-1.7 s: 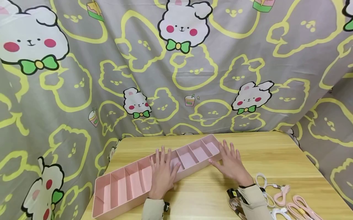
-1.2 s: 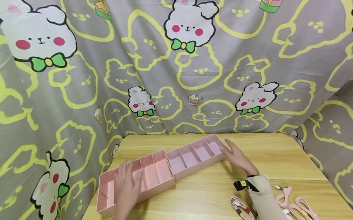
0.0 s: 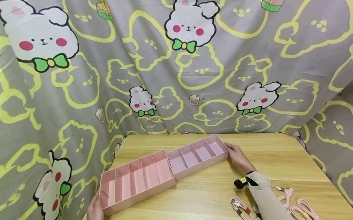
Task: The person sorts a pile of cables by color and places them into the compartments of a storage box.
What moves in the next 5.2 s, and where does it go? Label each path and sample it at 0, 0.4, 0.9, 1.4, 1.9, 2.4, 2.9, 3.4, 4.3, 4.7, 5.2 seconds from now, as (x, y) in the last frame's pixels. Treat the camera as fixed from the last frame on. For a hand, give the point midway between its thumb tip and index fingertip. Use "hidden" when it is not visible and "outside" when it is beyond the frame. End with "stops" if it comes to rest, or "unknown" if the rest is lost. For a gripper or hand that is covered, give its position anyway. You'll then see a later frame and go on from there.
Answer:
pink and lilac divided storage box: (168, 170) (168, 170) (170, 169) (176, 166) (182, 163) (187, 162) (193, 160) (197, 158) (202, 158) stops
left hand: (95, 196) (96, 197) (100, 193) (107, 186) (114, 178) (120, 170) (127, 163) (133, 158) (137, 156) stops
right hand: (226, 146) (226, 146) (229, 146) (236, 147) (244, 149) (251, 151) (258, 153) (265, 156) (271, 160) stops

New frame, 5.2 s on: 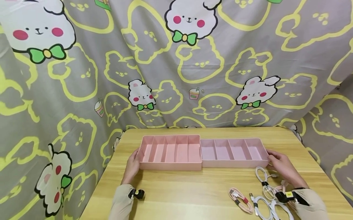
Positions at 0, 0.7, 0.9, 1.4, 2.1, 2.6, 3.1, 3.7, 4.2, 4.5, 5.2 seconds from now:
right hand: (269, 153) (270, 154) (270, 154) (270, 154) (269, 154) (270, 154) (270, 154) (269, 155) (272, 153) (272, 150) (256, 154)

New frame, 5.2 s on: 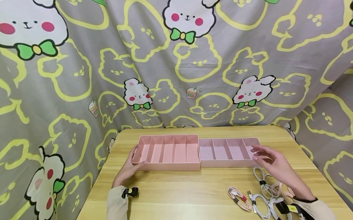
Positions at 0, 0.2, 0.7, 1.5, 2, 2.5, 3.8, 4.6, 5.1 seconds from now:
coiled pink cable with red plugs: (239, 199) (239, 199) (239, 199) (239, 199) (237, 197) (237, 196) (237, 185) (237, 172) (234, 167)
right hand: (255, 153) (249, 159) (239, 174) (236, 193) (236, 200) (237, 202) (238, 193) (234, 174) (232, 170)

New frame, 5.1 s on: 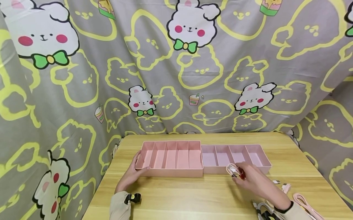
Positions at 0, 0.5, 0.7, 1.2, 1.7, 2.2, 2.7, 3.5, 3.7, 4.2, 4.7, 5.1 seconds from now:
coiled pink cable with red plugs: (236, 172) (234, 164) (232, 163) (230, 160) (229, 158) (228, 157) (227, 158) (224, 159) (224, 159) (221, 155) (211, 150) (203, 149)
right hand: (234, 176) (234, 171) (233, 169) (230, 167) (230, 163) (229, 163) (228, 163) (224, 163) (223, 163) (221, 160) (212, 157) (204, 155)

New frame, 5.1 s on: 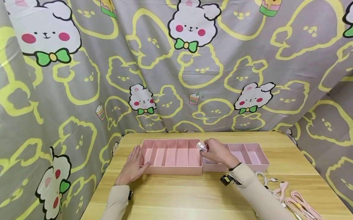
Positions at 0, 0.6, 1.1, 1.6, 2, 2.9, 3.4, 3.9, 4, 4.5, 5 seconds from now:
coiled pink cable with red plugs: (202, 147) (195, 148) (193, 149) (193, 150) (192, 150) (194, 160) stops
right hand: (204, 153) (196, 154) (195, 156) (194, 156) (193, 156) (192, 152) (199, 152) (213, 150) (217, 151) (233, 154) (251, 158)

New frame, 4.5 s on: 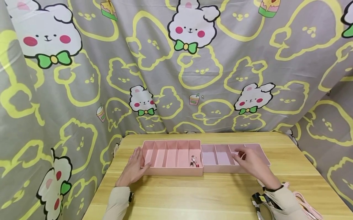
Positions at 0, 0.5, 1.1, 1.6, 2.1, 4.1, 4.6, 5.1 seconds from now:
bundled pink cable: (307, 206) (307, 206) (307, 206) (307, 206) (307, 206) hidden hidden (303, 193)
right hand: (234, 155) (251, 158) (273, 165) (287, 174) (295, 188) unknown

